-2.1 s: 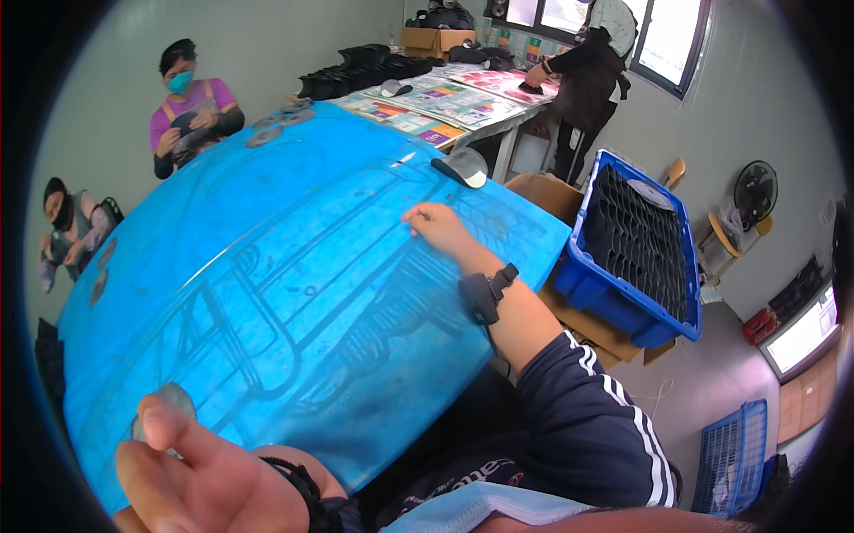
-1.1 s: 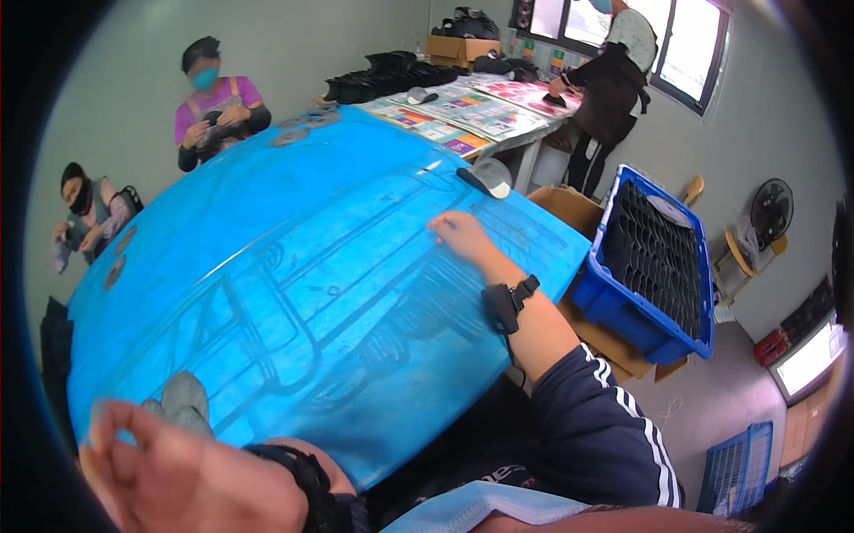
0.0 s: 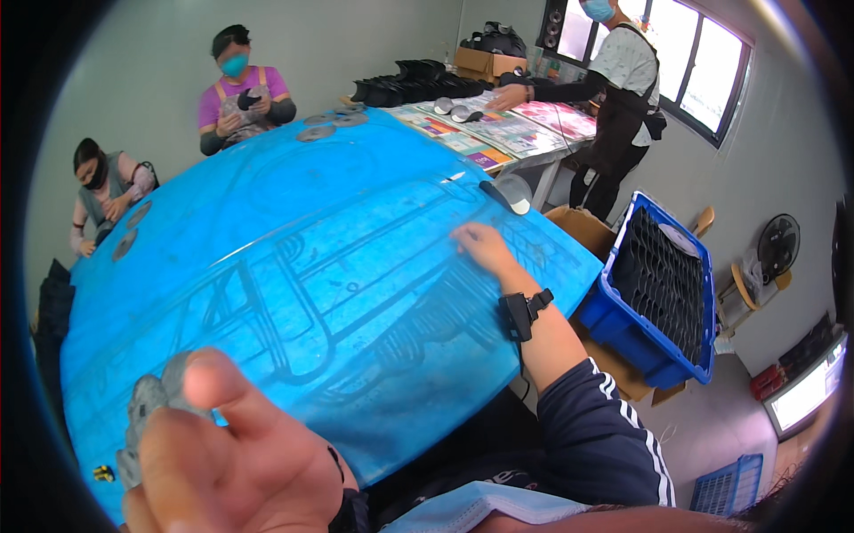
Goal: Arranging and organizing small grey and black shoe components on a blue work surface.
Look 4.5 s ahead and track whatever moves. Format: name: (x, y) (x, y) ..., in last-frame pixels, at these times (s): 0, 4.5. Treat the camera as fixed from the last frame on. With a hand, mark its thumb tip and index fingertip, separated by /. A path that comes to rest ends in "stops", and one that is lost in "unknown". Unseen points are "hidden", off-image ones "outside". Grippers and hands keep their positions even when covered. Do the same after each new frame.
right hand: (457, 232)/(452, 233) (447, 265)/(437, 276)

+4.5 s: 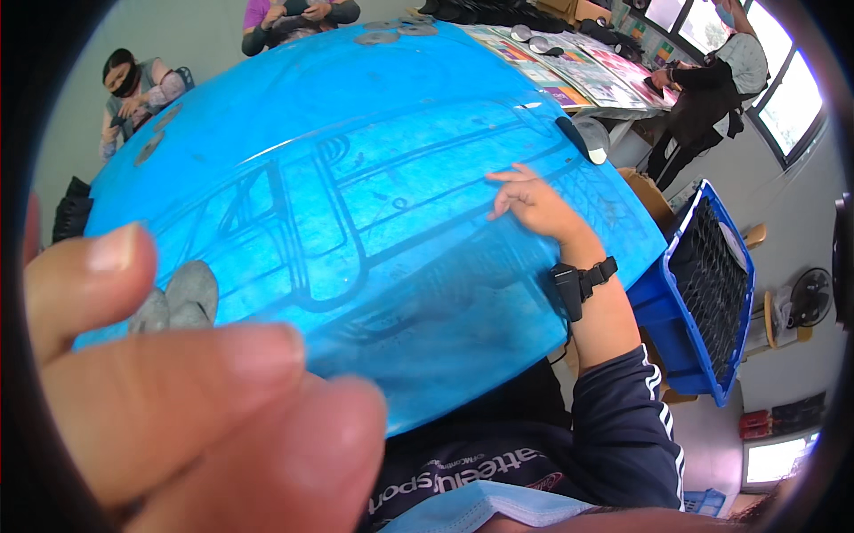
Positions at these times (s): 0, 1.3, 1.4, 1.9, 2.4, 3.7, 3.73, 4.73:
left hand: (152, 405)/(137, 375) (187, 448)/(172, 432) (191, 447)/(176, 431) (187, 441)/(172, 425) (183, 444)/(172, 433) (181, 455)/(169, 448) (181, 452)/(170, 446) (180, 440)/(169, 439)
right hand: (514, 200)/(501, 209) (534, 204)/(526, 216) (530, 207)/(522, 219) (530, 214)/(522, 220) (529, 214)/(518, 219) (528, 213)/(518, 219) (528, 213)/(518, 219) (527, 204)/(506, 199)

